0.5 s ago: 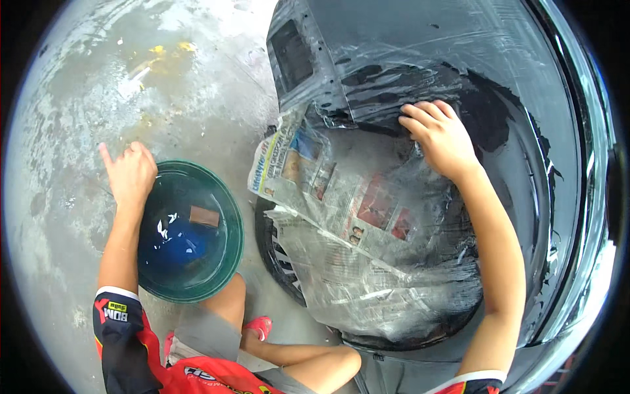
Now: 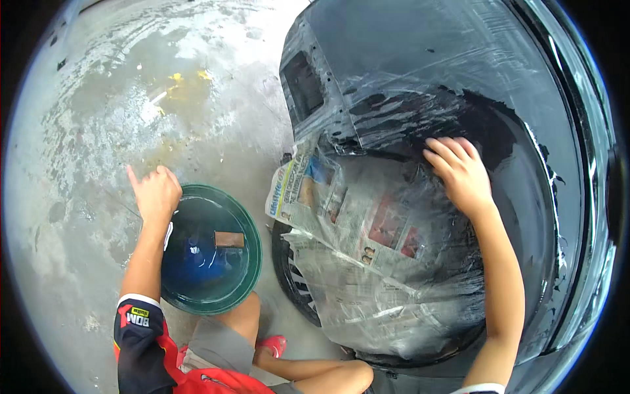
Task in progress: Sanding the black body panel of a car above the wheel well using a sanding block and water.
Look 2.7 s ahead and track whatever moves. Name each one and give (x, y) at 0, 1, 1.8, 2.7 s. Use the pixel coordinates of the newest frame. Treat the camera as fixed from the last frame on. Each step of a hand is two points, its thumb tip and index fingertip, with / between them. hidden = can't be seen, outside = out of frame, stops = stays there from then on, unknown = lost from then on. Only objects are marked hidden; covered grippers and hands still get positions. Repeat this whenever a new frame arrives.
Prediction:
green plastic water basin: (207, 249) (199, 246) (186, 245) (173, 233)
small dark sandpaper piece: hidden (406, 297) (211, 186) (291, 269)
left hand: (164, 167)/(159, 176) (171, 168)/(171, 167) (143, 191)/(139, 185) (202, 184)/(200, 197)
right hand: (447, 173)/(435, 154) (398, 306)/(409, 290) (214, 196)/(217, 174) (291, 275)/(289, 263)

